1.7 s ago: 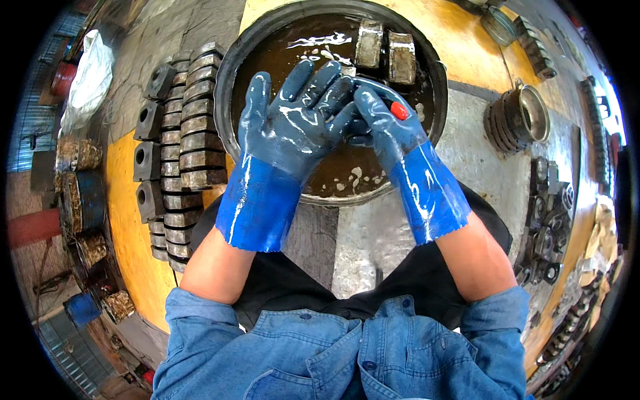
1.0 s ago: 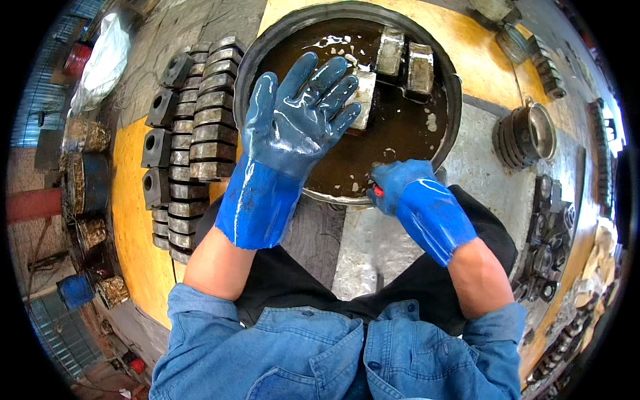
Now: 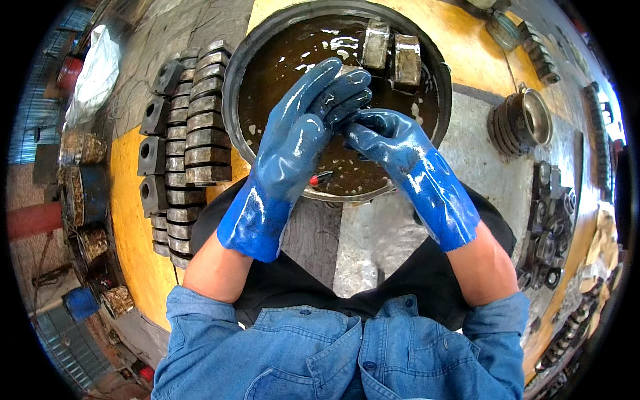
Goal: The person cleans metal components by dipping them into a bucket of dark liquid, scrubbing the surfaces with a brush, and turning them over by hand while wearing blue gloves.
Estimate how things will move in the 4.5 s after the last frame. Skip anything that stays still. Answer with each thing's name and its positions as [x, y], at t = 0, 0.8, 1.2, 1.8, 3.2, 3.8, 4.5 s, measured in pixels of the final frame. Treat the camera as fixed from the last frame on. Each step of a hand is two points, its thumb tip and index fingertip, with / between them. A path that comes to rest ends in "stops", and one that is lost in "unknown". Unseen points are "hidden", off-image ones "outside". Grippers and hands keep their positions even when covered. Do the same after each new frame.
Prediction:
metal caster wheel with bracket: [350, 74] [350, 74] [350, 74] [350, 74] [350, 74] [345, 93] [363, 94]
right hand: [347, 132]/[345, 126] [350, 129]/[343, 127] [352, 128]/[344, 127] [366, 119]/[353, 123] [393, 126]/[398, 122] [368, 92]/[367, 95] [385, 78]/[371, 86]

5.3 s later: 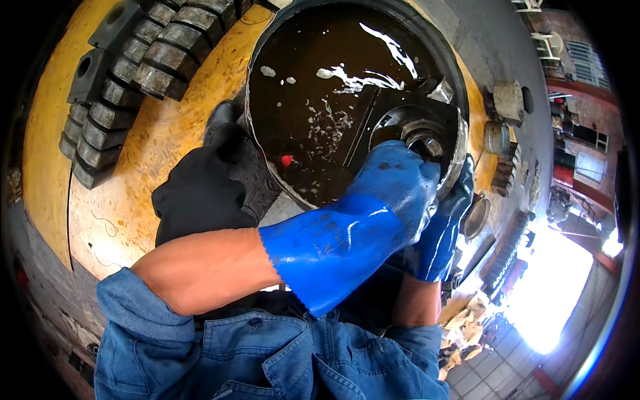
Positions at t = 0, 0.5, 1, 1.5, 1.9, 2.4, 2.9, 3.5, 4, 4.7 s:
metal caster wheel with bracket: [412, 135] [408, 150] [407, 168] [397, 175] [397, 176] [387, 153] [331, 83] [333, 67] [351, 92] [348, 75]
left hand: [424, 202]/[423, 180] [414, 210]/[417, 185] [391, 217]/[389, 194] [379, 226]/[379, 202] [375, 225]/[377, 203] [376, 195]/[376, 180] [351, 127]/[342, 114] [316, 51]/[328, 3] [330, 80]/[358, 29] [336, 73]/[331, 24]
right hand: [462, 160]/[440, 142] [462, 166]/[445, 143] [447, 163]/[432, 144] [432, 160]/[426, 146] [434, 161]/[424, 147] [420, 132]/[408, 121] [344, 50]/[338, 47] [362, 31]/[360, 45] [358, 44]/[357, 55] [295, 168]/[297, 156]

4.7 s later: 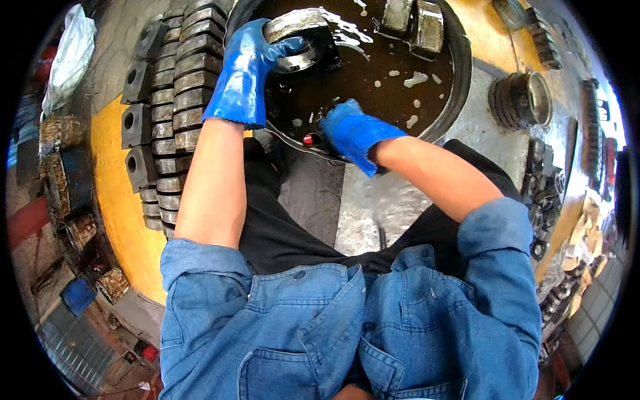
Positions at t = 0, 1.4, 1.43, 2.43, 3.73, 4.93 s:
red-handled brush: [311, 139] [358, 68] [357, 68] [343, 71] [316, 98] [321, 102]
left hand: [294, 47]/[263, 20] [310, 41]/[284, 13] [310, 43]/[283, 14] [308, 46]/[284, 16] [299, 41]/[276, 14] [311, 41]/[290, 21]
right hand: [329, 136]/[327, 125] [335, 56]/[335, 56] [333, 58]/[334, 58] [325, 61]/[326, 57] [308, 76]/[298, 64] [314, 89]/[306, 76]

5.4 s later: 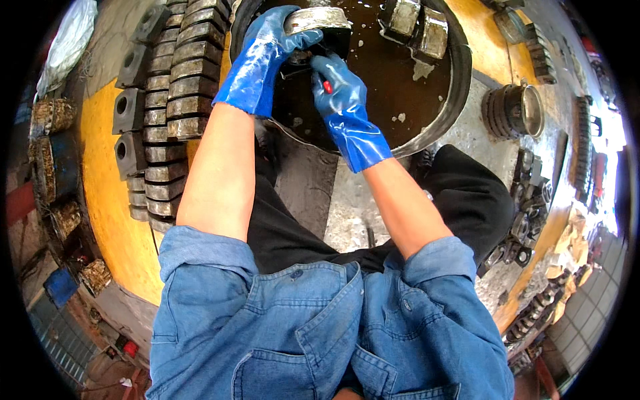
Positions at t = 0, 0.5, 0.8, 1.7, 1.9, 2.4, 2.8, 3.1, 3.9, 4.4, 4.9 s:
red-handled brush: [327, 86] [339, 75] [352, 66] [350, 74] [360, 68] [338, 71] [356, 64] [359, 70] [324, 64] [340, 87] [326, 56]
right hand: [320, 72]/[314, 60] [340, 54]/[336, 47] [322, 56]/[321, 46] [330, 63]/[330, 56] [333, 59]/[332, 54] [318, 61]/[317, 51] [328, 54]/[327, 50] [338, 57]/[339, 56] [330, 85]/[311, 67] [323, 70]/[324, 56] [334, 50]/[327, 41]

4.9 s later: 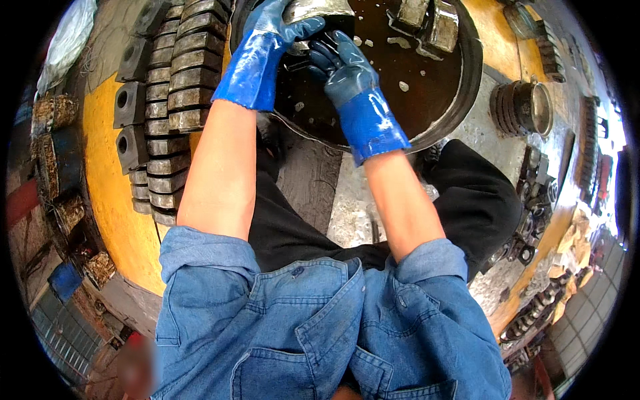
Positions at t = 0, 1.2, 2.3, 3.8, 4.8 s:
red-handled brush: [333, 46] [404, 44] [396, 42] [388, 53] [382, 60]
metal caster wheel with bracket: [318, 24] [330, 32] [344, 38] [339, 41] [322, 36]
left hand: [320, 24]/outside [331, 37]/[323, 0] [347, 50]/[334, 3] [339, 58]/[318, 10] [329, 47]/[299, 3]
right hand: [342, 40]/[334, 31] [388, 39]/[380, 41] [382, 40]/[373, 43] [371, 42]/[363, 45] [367, 59]/[360, 55]

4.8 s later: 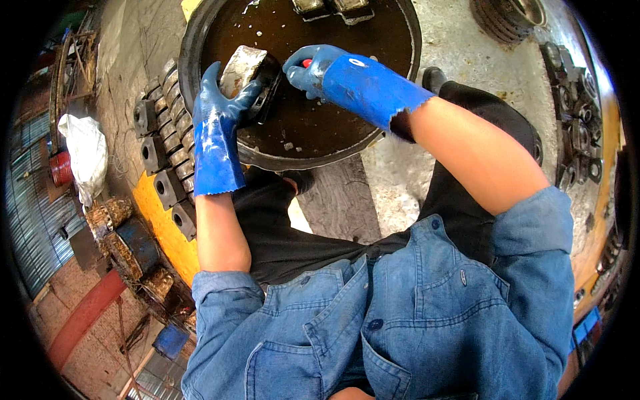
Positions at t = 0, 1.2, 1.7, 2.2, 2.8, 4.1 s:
red-handled brush: [306, 64] [294, 120] [288, 129] [290, 112] [292, 88] [294, 89]
right hand: [288, 76]/[287, 73] [290, 124]/[275, 114] [287, 132]/[274, 122] [288, 112]/[275, 101] [275, 99]/[266, 96] [281, 99]/[274, 93]

